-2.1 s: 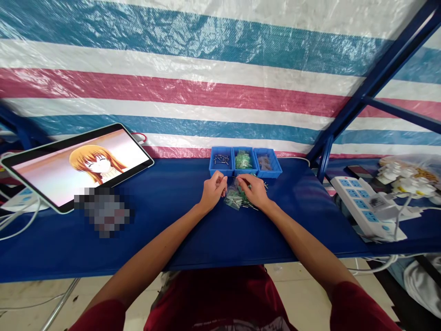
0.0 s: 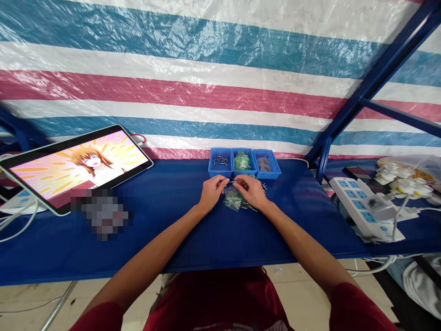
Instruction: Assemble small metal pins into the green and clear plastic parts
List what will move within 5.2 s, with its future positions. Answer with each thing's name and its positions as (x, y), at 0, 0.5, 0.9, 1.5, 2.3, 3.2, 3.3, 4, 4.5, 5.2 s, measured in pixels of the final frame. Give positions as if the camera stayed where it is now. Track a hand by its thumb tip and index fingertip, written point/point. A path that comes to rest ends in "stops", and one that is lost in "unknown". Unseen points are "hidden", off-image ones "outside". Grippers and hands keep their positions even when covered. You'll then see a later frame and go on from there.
small bag of green plastic parts: (233, 201) (233, 201) (233, 201) (233, 201) (232, 195) (232, 181) (231, 179) (233, 183) (233, 184) (232, 178)
small metal pin: (231, 181) (232, 181) (230, 184) (221, 162) hidden hidden hidden hidden hidden hidden
left hand: (228, 180)/(227, 186) (230, 181)/(229, 183) (228, 180)/(225, 192) (224, 163)/(219, 163) (234, 195)/(228, 192) (230, 180)/(224, 186) (230, 179)/(225, 182) (233, 183)/(229, 188) (231, 179)/(223, 193) (232, 180)/(224, 189)
right hand: (234, 184)/(234, 182) (237, 181)/(235, 186) (235, 185)/(233, 186) (241, 178)/(238, 181) (240, 179)/(238, 183) (241, 181)/(235, 180) (243, 180)/(234, 172) (237, 183)/(236, 181) (238, 184)/(233, 183) (241, 184)/(233, 176)

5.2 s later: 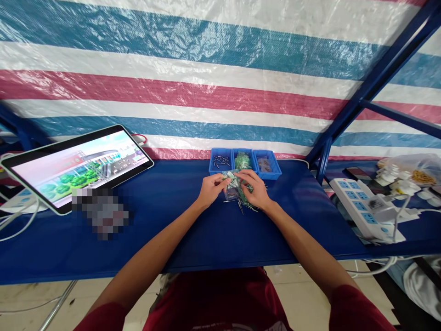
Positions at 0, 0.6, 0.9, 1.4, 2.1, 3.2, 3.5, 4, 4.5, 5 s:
small bag of green plastic parts: (232, 178) (234, 179) (237, 161) (244, 163) stops
left hand: (232, 180)/(225, 189) (232, 182)/(230, 180) (233, 163)/(232, 165) (240, 166)/(242, 166) (243, 209)/(245, 182) (243, 210)/(245, 184) (243, 210)/(245, 184) (241, 202)/(243, 184) (241, 200)/(243, 184) (229, 205)/(232, 191)
right hand: (242, 184)/(234, 176) (242, 180)/(241, 184) (254, 172)/(248, 171) (252, 174)/(246, 173) (254, 191)/(251, 182) (247, 209)/(250, 182) (247, 207)/(251, 183) (245, 203)/(248, 182) (244, 203)/(247, 181) (245, 205)/(251, 181)

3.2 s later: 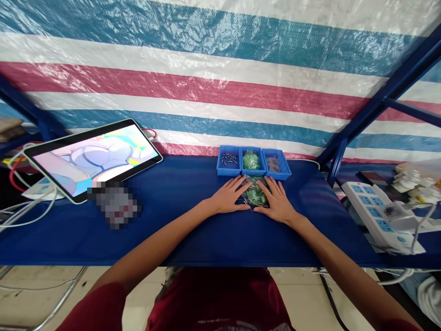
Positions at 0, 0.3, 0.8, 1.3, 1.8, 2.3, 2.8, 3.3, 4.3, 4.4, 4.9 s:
small metal pin: hidden hidden hidden hidden (244, 211) (244, 211) (244, 209) (243, 203) (245, 172) (244, 173) (244, 176)
left hand: (250, 208)/(252, 182) (250, 208)/(252, 183) (248, 200)/(250, 183) (248, 199)/(250, 182) (236, 203)/(239, 189) (236, 197)/(232, 199) (243, 214)/(234, 206) (238, 206)/(236, 206) (242, 172)/(241, 174) (241, 174)/(240, 174) (240, 176)/(240, 176)

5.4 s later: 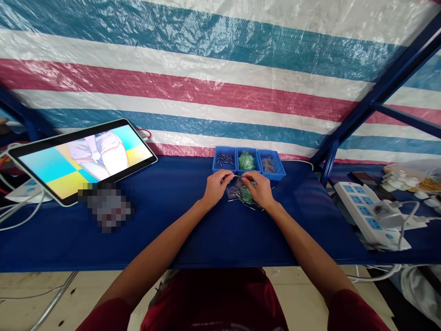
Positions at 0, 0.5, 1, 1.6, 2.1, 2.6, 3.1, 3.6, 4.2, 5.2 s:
right hand: (244, 178)/(242, 178) (245, 177)/(244, 182) (246, 178)/(242, 177) (246, 177)/(243, 180) (252, 173)/(245, 175) (252, 174)/(245, 175) (251, 173)/(245, 175) (247, 176)/(243, 176) stops

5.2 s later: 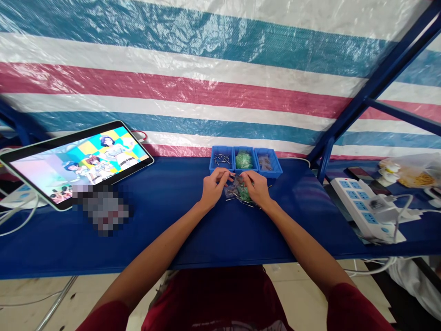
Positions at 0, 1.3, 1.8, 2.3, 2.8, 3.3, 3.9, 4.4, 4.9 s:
left hand: (229, 174)/(231, 174) (232, 176)/(231, 179) (231, 175)/(230, 183) (231, 176)/(231, 176) (233, 177)/(234, 178) (232, 176)/(230, 175) (231, 175)/(228, 184) (233, 178)/(232, 179) (231, 175)/(230, 177)
right hand: (243, 174)/(239, 179) (241, 177)/(239, 180) (240, 178)/(238, 181) (238, 179)/(236, 182) (245, 174)/(241, 177) (236, 182)/(233, 181) (238, 180)/(236, 179) (240, 178)/(237, 181) (243, 175)/(239, 176)

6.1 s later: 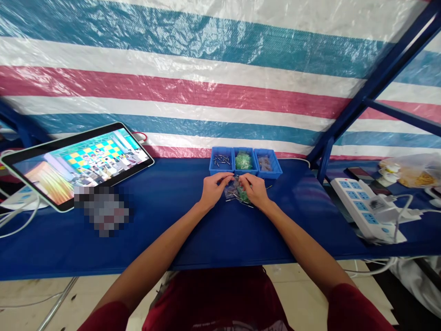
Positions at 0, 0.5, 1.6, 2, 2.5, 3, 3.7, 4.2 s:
small metal pin: (234, 177) (227, 163) hidden hidden hidden hidden hidden hidden
small metal pin: hidden hidden (230, 200) (228, 198) (234, 182) (234, 180) stops
left hand: (231, 177)/(234, 176) (228, 165)/(230, 160) (230, 203)/(226, 200) (226, 199)/(226, 200) (232, 185)/(231, 186) (232, 179)/(231, 180) (230, 179)/(230, 180) (230, 177)/(230, 183)

